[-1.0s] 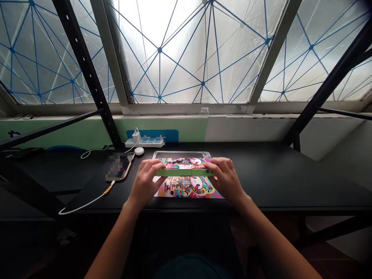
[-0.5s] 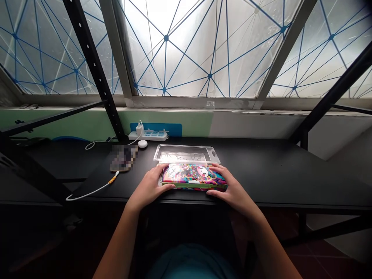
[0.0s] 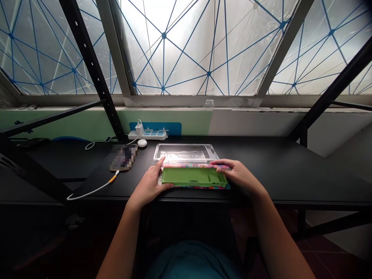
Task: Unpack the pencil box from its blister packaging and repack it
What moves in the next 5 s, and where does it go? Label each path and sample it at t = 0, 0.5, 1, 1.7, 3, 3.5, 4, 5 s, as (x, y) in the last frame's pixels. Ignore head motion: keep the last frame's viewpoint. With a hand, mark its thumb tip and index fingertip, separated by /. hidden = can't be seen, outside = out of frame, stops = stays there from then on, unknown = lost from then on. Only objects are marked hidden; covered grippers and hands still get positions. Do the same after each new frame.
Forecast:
colorful green pencil box: (194, 175) (194, 175) (197, 173) (192, 171) (194, 169) (195, 167) (194, 154) (187, 150)
printed cardboard backing card: (192, 187) (192, 187) (192, 187) (192, 187) (192, 187) (192, 187) (192, 187) (188, 174)
left hand: (173, 183)/(164, 157) (171, 175)/(164, 161) (171, 175)/(169, 177) (172, 179)/(164, 155) (170, 176)/(166, 161) (162, 165)/(170, 158) (174, 166)/(171, 148) (187, 147)/(180, 136)
right hand: (215, 169)/(211, 164) (223, 172)/(217, 166) (223, 171)/(221, 177) (191, 163)/(191, 165) (222, 190)/(219, 164) (224, 173)/(220, 165) (221, 164)/(220, 154) (194, 167)/(196, 168)

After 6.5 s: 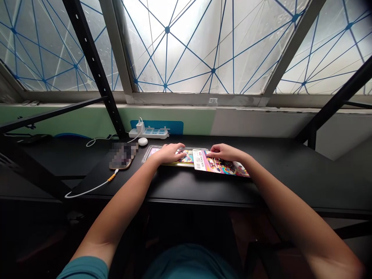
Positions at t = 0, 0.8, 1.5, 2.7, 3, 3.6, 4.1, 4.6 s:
printed cardboard backing card: (226, 164) (235, 161) (221, 162) (209, 160) (223, 161) (199, 156) (202, 157) (199, 157)
clear plastic blister tray: (177, 157) (178, 157) (182, 159) (182, 159) (187, 159) (191, 164) (195, 165) (198, 166)
left hand: (186, 154)/(185, 149) (186, 155)/(186, 149) (190, 144)/(190, 143) (151, 122)/(162, 131) (160, 126)/(173, 133) (156, 125)/(171, 132) (157, 126)/(173, 134) (183, 149)/(178, 149)
right hand: (206, 156)/(212, 158) (217, 153)/(218, 154) (204, 153)/(207, 155) (193, 151)/(196, 150) (202, 152)/(205, 148) (177, 150)/(181, 147) (237, 134)/(222, 141) (212, 149)/(214, 148)

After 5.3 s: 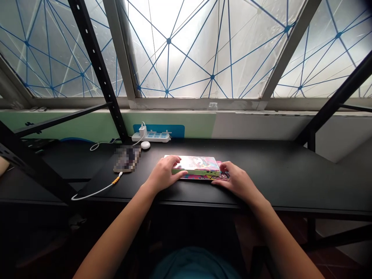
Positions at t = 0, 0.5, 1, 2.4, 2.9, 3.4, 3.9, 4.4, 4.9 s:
colorful green pencil box: (196, 166) (197, 169) (192, 165) (193, 161) (193, 167) (190, 165) (187, 163) (185, 161) (190, 159)
printed cardboard backing card: (198, 177) (199, 182) (195, 175) (194, 152) (196, 162) (194, 163) (199, 163) (230, 165) (234, 165)
clear plastic blister tray: (196, 167) (198, 170) (194, 167) (193, 161) (194, 168) (191, 174) (188, 170) (187, 161) (188, 158)
left hand: (184, 172)/(181, 166) (180, 169)/(177, 159) (179, 171)/(176, 158) (182, 165)/(177, 152) (180, 170)/(181, 161) (165, 161)/(162, 156) (167, 156)/(163, 153) (168, 155)/(167, 149) (195, 163)/(192, 152)
right hand: (214, 181)/(221, 171) (220, 172)/(219, 170) (208, 176)/(207, 155) (204, 174)/(209, 153) (207, 169)/(206, 162) (198, 177)/(197, 163) (191, 176)/(187, 160) (209, 170)/(209, 159) (209, 171)/(202, 156)

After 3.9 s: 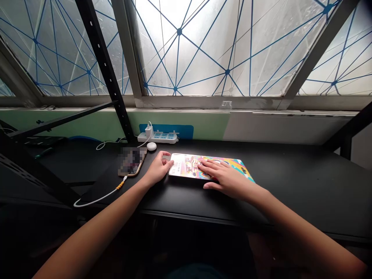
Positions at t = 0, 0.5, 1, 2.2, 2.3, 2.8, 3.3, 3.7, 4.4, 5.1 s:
colorful green pencil box: (198, 169) (195, 167) (200, 165) (208, 158) (208, 157) (211, 158) (211, 157) (208, 156) (216, 142) (211, 183)
printed cardboard backing card: (209, 168) (246, 173) (251, 172) (209, 187) (213, 182) stops
clear plastic blister tray: (198, 178) (198, 168) (199, 166) (210, 158) (210, 158) (208, 155) stops
left hand: (175, 160)/(170, 156) (176, 159)/(175, 152) (206, 169)/(203, 156) (205, 155)/(203, 157) (204, 155)/(201, 158) (201, 158)/(201, 154) (201, 155)/(199, 148) (196, 156)/(192, 147) (198, 142)/(203, 136) (185, 194)/(185, 169)
right hand: (202, 185)/(197, 166) (223, 178)/(222, 165) (222, 179)/(214, 161) (190, 184)/(188, 184) (203, 165)/(203, 169) (226, 164)/(223, 153) (226, 165)/(223, 153) (227, 160)/(227, 151) (237, 155)/(239, 145) (242, 198)/(235, 184)

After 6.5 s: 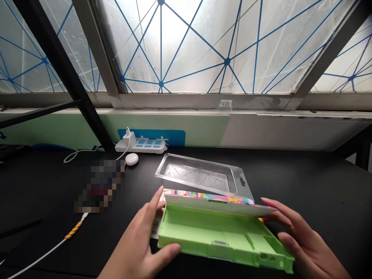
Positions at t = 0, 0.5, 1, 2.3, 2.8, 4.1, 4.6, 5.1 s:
colorful green pencil box: (220, 232) (213, 218) (203, 212) (203, 215) (201, 219) (207, 173) (196, 171) (200, 168)
printed cardboard backing card: (157, 223) (157, 223) (157, 223) (157, 223) (157, 223) (157, 223) (157, 223) (208, 218)
left hand: (171, 239)/(163, 191) (169, 222)/(169, 212) (172, 236)/(162, 192) (164, 225)/(165, 199) (156, 218)/(159, 193) (170, 190)/(166, 168) (171, 175)/(167, 164) (199, 169)/(194, 159)
right hand: (276, 231)/(263, 199) (258, 223)/(248, 207) (223, 214)/(222, 203) (279, 270)/(256, 246) (262, 274)/(254, 228) (248, 201)/(251, 182) (225, 184)/(224, 179) (191, 230)/(190, 203)

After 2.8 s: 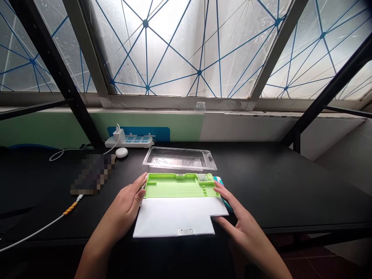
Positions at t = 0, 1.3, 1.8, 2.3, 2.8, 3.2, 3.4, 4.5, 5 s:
colorful green pencil box: (181, 192) (185, 156) (179, 158) (182, 157) (173, 157) (169, 163) (169, 165) (179, 169) (179, 169)
printed cardboard backing card: (219, 183) (219, 183) (219, 183) (183, 194) (193, 197) (223, 167) (223, 169) (220, 172) (199, 167)
clear plastic blister tray: (180, 159) (180, 159) (180, 159) (181, 157) (170, 158) (165, 163) (165, 165) (182, 171) (174, 169)
left hand: (144, 188)/(146, 174) (155, 165)/(152, 151) (157, 160)/(154, 153) (179, 155)/(177, 149) (170, 156)/(168, 150) (166, 161)/(166, 153) (165, 162)/(166, 153) (145, 139)/(151, 141) (147, 141)/(157, 139)
right hand: (217, 213)/(215, 188) (210, 168)/(214, 158) (198, 163)/(199, 161) (172, 196)/(172, 180) (186, 177)/(193, 175) (210, 157)/(220, 162) (211, 157)/(219, 162) (211, 164)/(211, 162) (189, 163)/(190, 154)

